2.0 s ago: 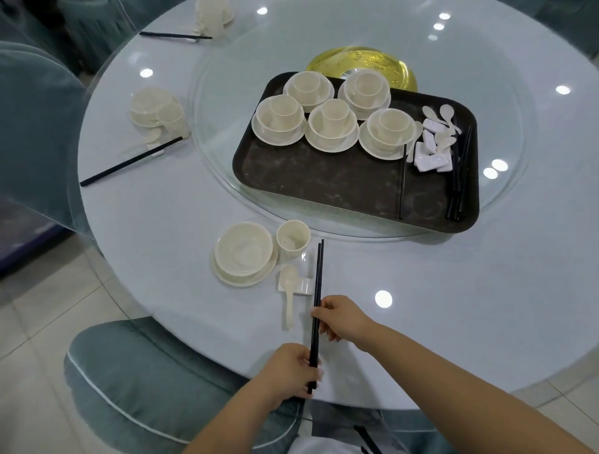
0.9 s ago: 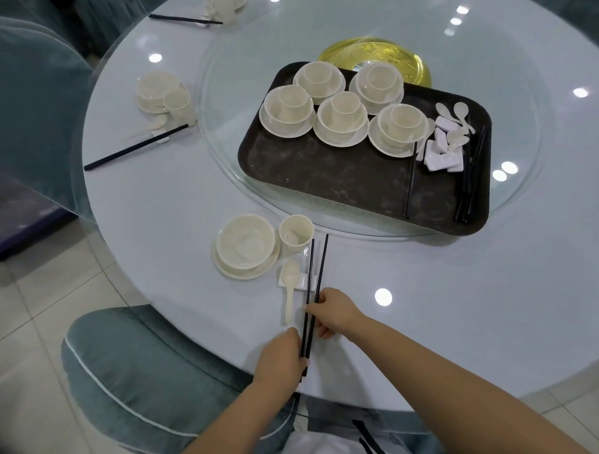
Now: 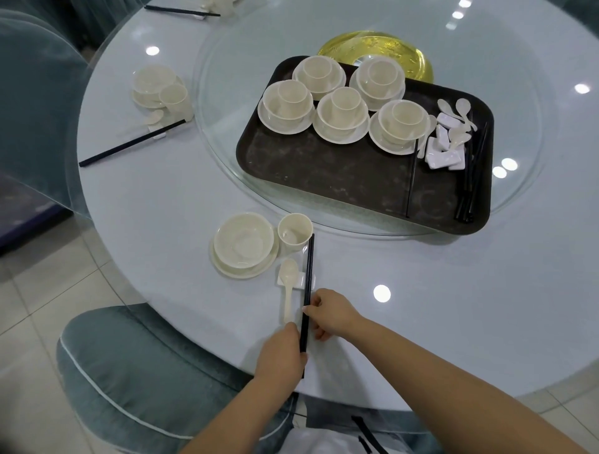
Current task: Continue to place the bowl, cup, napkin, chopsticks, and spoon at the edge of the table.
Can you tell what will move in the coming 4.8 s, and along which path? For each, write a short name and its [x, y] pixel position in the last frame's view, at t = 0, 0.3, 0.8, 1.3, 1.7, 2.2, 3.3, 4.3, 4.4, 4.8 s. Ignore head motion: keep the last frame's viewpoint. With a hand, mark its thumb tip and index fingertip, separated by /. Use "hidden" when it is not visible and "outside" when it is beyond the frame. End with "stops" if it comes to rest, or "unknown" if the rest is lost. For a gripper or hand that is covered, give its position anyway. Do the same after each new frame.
dark brown serving tray: [365, 148] [365, 148] [365, 148] [365, 148] [365, 148] [373, 146] [415, 146] [397, 142] stops
round glass turntable: [371, 89] [371, 89] [371, 89] [371, 89] [371, 89] [380, 91] [387, 92] [349, 85] stops
left hand: [304, 343]/[298, 335] [302, 343]/[298, 336] [305, 335]/[294, 339] [291, 313]/[280, 325] [291, 294]/[283, 304] [326, 278]/[319, 291] [365, 286]/[358, 295] [469, 446]/outside outside outside
right hand: [308, 307]/[312, 312] [307, 302]/[313, 311] [317, 259]/[320, 263] [309, 233]/[308, 226] [346, 215]/[349, 204] [381, 242]/[382, 207] [430, 241]/[447, 210] outside/[512, 425] outside/[534, 445] outside

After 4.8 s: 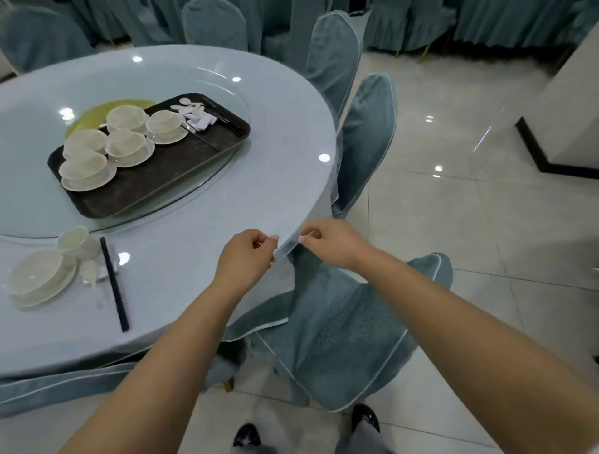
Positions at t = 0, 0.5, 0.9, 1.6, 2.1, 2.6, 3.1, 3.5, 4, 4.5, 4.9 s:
dark brown serving tray: [148, 154] [148, 154] [148, 154] [148, 154] [148, 154] [148, 154] [148, 154] [148, 154] [159, 151] [160, 155] [164, 150]
round glass turntable: [108, 139] [108, 139] [108, 139] [108, 139] [108, 139] [108, 139] [108, 139] [108, 139] [128, 142] [130, 141] [131, 137]
left hand: [276, 232]/[274, 250] [345, 207]/[344, 225] [344, 193]/[342, 208] [416, 136]/[416, 149] [380, 123]/[383, 133] [323, 112]/[327, 122] [302, 111]/[306, 121] [275, 113]/[280, 122] [227, 135]/[232, 139] [210, 153]/[215, 160] [213, 150]/[218, 156]
right hand: [301, 234]/[299, 236] [372, 210]/[368, 215] [368, 188]/[381, 203] [436, 132]/[438, 147] [398, 119]/[407, 129] [337, 102]/[338, 114] [312, 100]/[315, 111] [289, 103]/[294, 112] [244, 129]/[237, 132] [245, 149]/[230, 141] [252, 142]/[236, 134]

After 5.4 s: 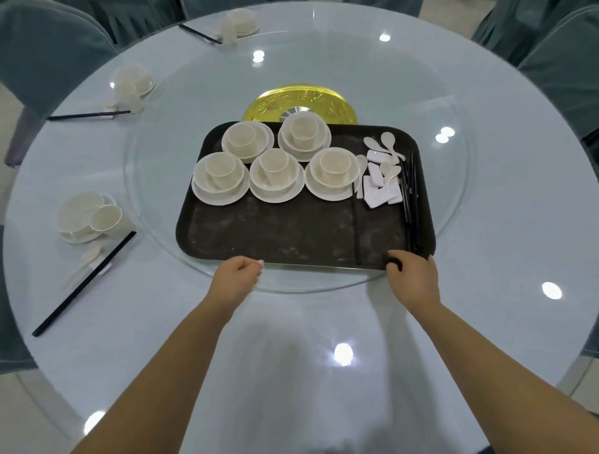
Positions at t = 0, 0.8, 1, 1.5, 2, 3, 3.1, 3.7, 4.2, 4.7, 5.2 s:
dark brown serving tray: [305, 197] [334, 191] [338, 190] [343, 192] stops
white bowl on saucer: [220, 181] [220, 181] [257, 198] [260, 203] [250, 233] [219, 398] [218, 400] [222, 370] [222, 346] [219, 336] [214, 338]
small white cup: [222, 169] [222, 169] [222, 169] [263, 192] [251, 221] [230, 388] [226, 393] [249, 333] [272, 324] [260, 316] [257, 322]
left hand: [260, 259]/[260, 270] [258, 228]/[253, 232] [259, 217]/[257, 223] [254, 227]/[248, 229] [243, 261]/[242, 254] [199, 426]/[199, 418] [202, 422]/[201, 408] [200, 406]/[188, 387] [197, 376]/[186, 358] [190, 364]/[183, 350] [182, 363]/[176, 350]
right hand: [394, 265]/[387, 260] [345, 245]/[336, 241] [356, 238]/[347, 235] [359, 240]/[350, 237] [348, 244]/[342, 242] [245, 409]/[233, 357] [239, 410]/[232, 361] [244, 354]/[256, 315] [267, 342]/[277, 307] [259, 335]/[264, 300] [256, 345]/[258, 308]

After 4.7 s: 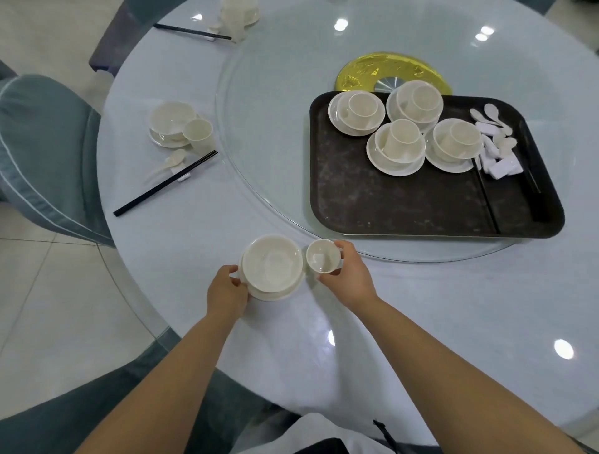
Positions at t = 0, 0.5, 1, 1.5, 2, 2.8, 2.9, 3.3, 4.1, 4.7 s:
dark brown serving tray: [431, 168] [431, 168] [431, 168] [431, 168] [431, 168] [438, 171] [439, 171] [432, 174] [388, 163] [391, 169]
round glass turntable: [390, 110] [390, 110] [390, 110] [390, 110] [390, 110] [400, 114] [402, 115] [408, 114] [402, 106] [404, 113]
white rectangular chopstick rest: hidden hidden hidden hidden hidden hidden hidden [516, 178] [516, 178] [457, 189]
left hand: [242, 282]/[237, 269] [235, 279]/[231, 266] [244, 277]/[233, 263] [252, 284]/[247, 268] [238, 269]/[225, 248] [344, 218]/[335, 209] [349, 223]/[342, 216] [354, 224]/[348, 216] [326, 222]/[319, 208] [313, 220]/[320, 205]
right hand: [316, 274]/[328, 246] [313, 281]/[322, 250] [314, 282]/[328, 253] [314, 273]/[332, 247] [329, 260]/[351, 235] [450, 257]/[455, 227] [448, 258]/[454, 228] [418, 260]/[425, 234] [455, 228]/[455, 218] [456, 195]/[453, 193]

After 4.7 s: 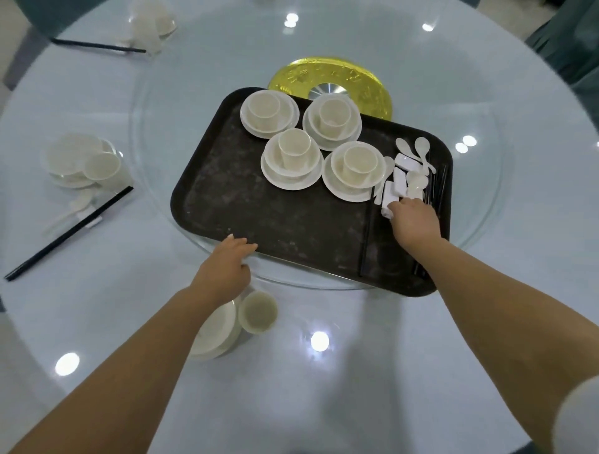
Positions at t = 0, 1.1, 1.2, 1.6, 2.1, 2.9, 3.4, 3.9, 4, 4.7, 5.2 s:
white rectangular chopstick rest: [397, 208] [274, 365] [267, 368] [256, 400] [257, 386] [263, 365] [260, 364] stops
black chopsticks pair: hidden hidden hidden hidden hidden hidden [444, 227] [441, 213] [442, 214] [370, 257] [272, 350]
left hand: [244, 260]/[253, 240] [260, 341]/[267, 342] [253, 349]/[258, 345] [241, 393]/[241, 382] [243, 401]/[245, 374] [240, 367]/[243, 371] [307, 346]/[306, 361] [344, 335]/[348, 344] [343, 335]/[347, 343] [320, 322]/[330, 319] [276, 345]/[286, 348]
right hand: [397, 213]/[396, 210] [306, 352]/[279, 341] [305, 348]/[283, 338] [277, 388]/[279, 385] [287, 380]/[279, 369] [286, 366]/[283, 344] [392, 276]/[388, 268] [421, 251]/[426, 251] [423, 250]/[426, 253] [352, 299]/[350, 308] [290, 364]/[284, 396]

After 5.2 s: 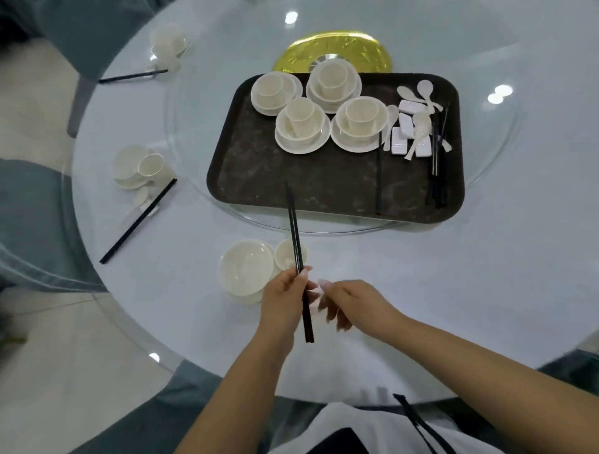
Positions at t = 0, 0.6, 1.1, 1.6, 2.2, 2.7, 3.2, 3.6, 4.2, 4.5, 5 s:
white rectangular chopstick rest: [297, 298] [297, 298] [297, 298] [297, 298] [297, 297] [303, 294] [314, 294] stops
black chopsticks pair: [299, 262] [324, 314] [314, 322] [314, 321] [314, 318] [318, 313] [326, 313] stops
left hand: [306, 268]/[315, 270] [330, 325]/[337, 325] [316, 340]/[321, 327] [313, 335]/[313, 324] [297, 306]/[279, 286] [295, 301]/[278, 280] [292, 310]/[288, 300] [319, 309]/[315, 310] [325, 314]/[323, 306] stops
right hand: [319, 280]/[319, 308] [319, 288]/[326, 304] [311, 299]/[318, 301] [318, 301]/[322, 296] [312, 299]/[324, 291] [320, 297]/[326, 287] [326, 295]/[333, 284] [326, 299]/[331, 283] [328, 285]/[330, 284] [328, 282]/[330, 285] [329, 278]/[329, 281]

